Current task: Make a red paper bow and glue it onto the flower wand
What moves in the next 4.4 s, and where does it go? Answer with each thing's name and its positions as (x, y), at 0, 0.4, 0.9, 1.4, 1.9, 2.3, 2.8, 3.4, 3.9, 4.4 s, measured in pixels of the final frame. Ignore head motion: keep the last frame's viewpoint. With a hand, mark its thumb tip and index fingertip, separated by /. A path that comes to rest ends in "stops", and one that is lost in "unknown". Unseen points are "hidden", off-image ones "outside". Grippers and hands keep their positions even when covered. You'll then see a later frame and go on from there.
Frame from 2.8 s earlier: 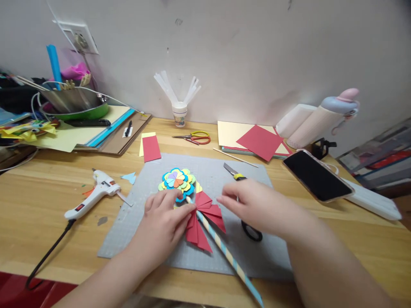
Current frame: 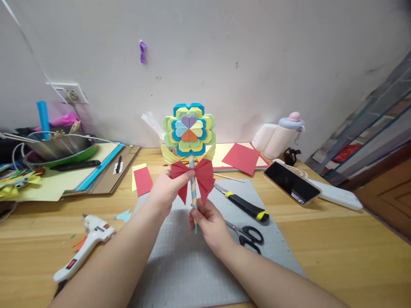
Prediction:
left hand: (195, 171)/(194, 170) (195, 172)/(193, 169) (193, 168)/(186, 165) (190, 167)/(185, 170) (189, 167)/(184, 170) (192, 168)/(177, 160) (195, 170)/(192, 170) (194, 168)/(192, 170) (193, 170)/(190, 173) (180, 159)/(179, 160)

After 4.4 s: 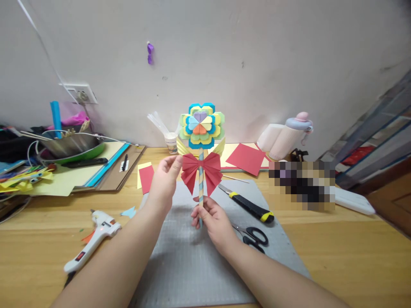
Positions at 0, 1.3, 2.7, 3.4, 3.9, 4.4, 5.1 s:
paper flower wand with red bow: (201, 156) (194, 160) (194, 161) (200, 158) (196, 159) (198, 161) (203, 162)
left hand: (185, 157)/(184, 159) (192, 167)/(189, 169) (194, 168)/(191, 170) (198, 168)/(196, 169) (198, 169)/(197, 173) (199, 171)/(197, 176) (197, 166)/(195, 167)
right hand: (197, 205)/(194, 202) (194, 207)/(191, 205) (192, 210)/(191, 209) (203, 200)/(196, 202) (208, 199)/(198, 203) stops

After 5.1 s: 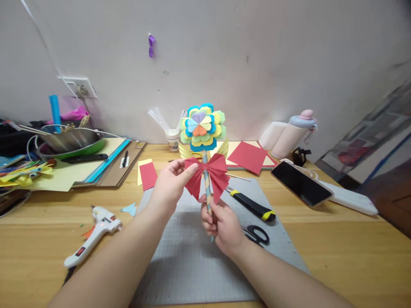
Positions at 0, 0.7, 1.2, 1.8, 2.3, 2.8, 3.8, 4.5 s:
paper flower wand with red bow: (205, 159) (211, 158) (209, 158) (201, 158) (198, 159) (196, 157) stops
left hand: (199, 163)/(196, 164) (207, 172)/(205, 174) (208, 170)/(206, 169) (198, 166)/(190, 164) (203, 168)/(199, 169) (203, 168)/(201, 168) (199, 166)/(197, 166) (194, 161)/(190, 162)
right hand: (209, 196)/(201, 202) (213, 190)/(206, 198) (221, 185)/(206, 197) (200, 199)/(201, 195) (199, 201)/(196, 198) (198, 201)/(195, 196) (198, 203)/(197, 210) (199, 202)/(195, 199)

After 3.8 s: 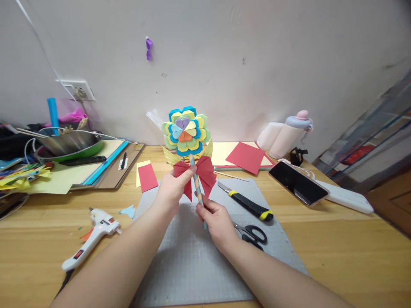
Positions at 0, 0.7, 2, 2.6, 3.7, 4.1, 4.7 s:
paper flower wand with red bow: (191, 160) (193, 159) (189, 169) stops
red square paper sheet: (245, 157) (245, 157) (245, 157) (245, 157) (245, 157) (244, 152) (223, 152)
left hand: (197, 167)/(195, 166) (192, 162)/(188, 163) (134, 149)/(128, 141) (175, 168)/(165, 157) (197, 216)/(193, 208) (200, 219)/(198, 212) (202, 223)/(202, 215)
right hand: (196, 204)/(195, 210) (197, 202)/(194, 200) (197, 205)/(194, 195) (200, 200)/(199, 191) (213, 178)/(215, 177) (246, 164)/(248, 160) (208, 166)/(213, 159)

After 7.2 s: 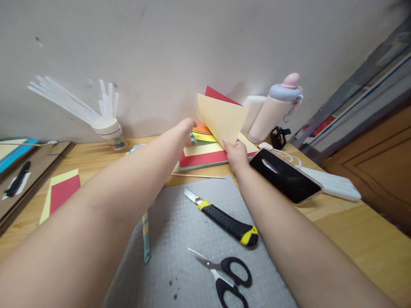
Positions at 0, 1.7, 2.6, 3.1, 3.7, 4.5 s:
red square paper sheet: (222, 96) (230, 92) (194, 158) stops
cream paper sheet: (222, 119) (227, 115) (230, 152) stops
bunch of orange, yellow and purple paper pieces: (204, 133) (202, 127) (172, 229) outside outside outside
black and yellow utility knife: (223, 220) (223, 220) (223, 220) (227, 207) (232, 191) (221, 223)
right hand: (224, 139)/(222, 135) (227, 138)/(224, 134) (204, 171)/(199, 166) unknown

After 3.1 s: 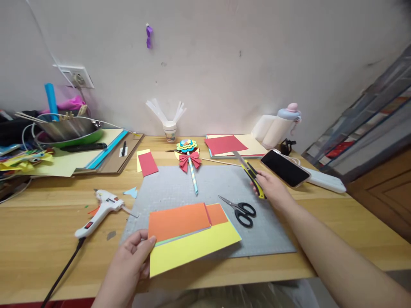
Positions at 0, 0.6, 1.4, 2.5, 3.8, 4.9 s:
bunch of orange, yellow and purple paper pieces: (191, 235) (192, 230) (201, 222) (204, 222) (205, 222) (201, 222)
black and yellow utility knife: (243, 177) (247, 168) (241, 170) stops
left hand: (161, 234)/(157, 240) (164, 225)/(160, 232) (194, 225)/(196, 217) (195, 212)/(197, 211) (196, 220)/(198, 215) (191, 212)/(194, 208)

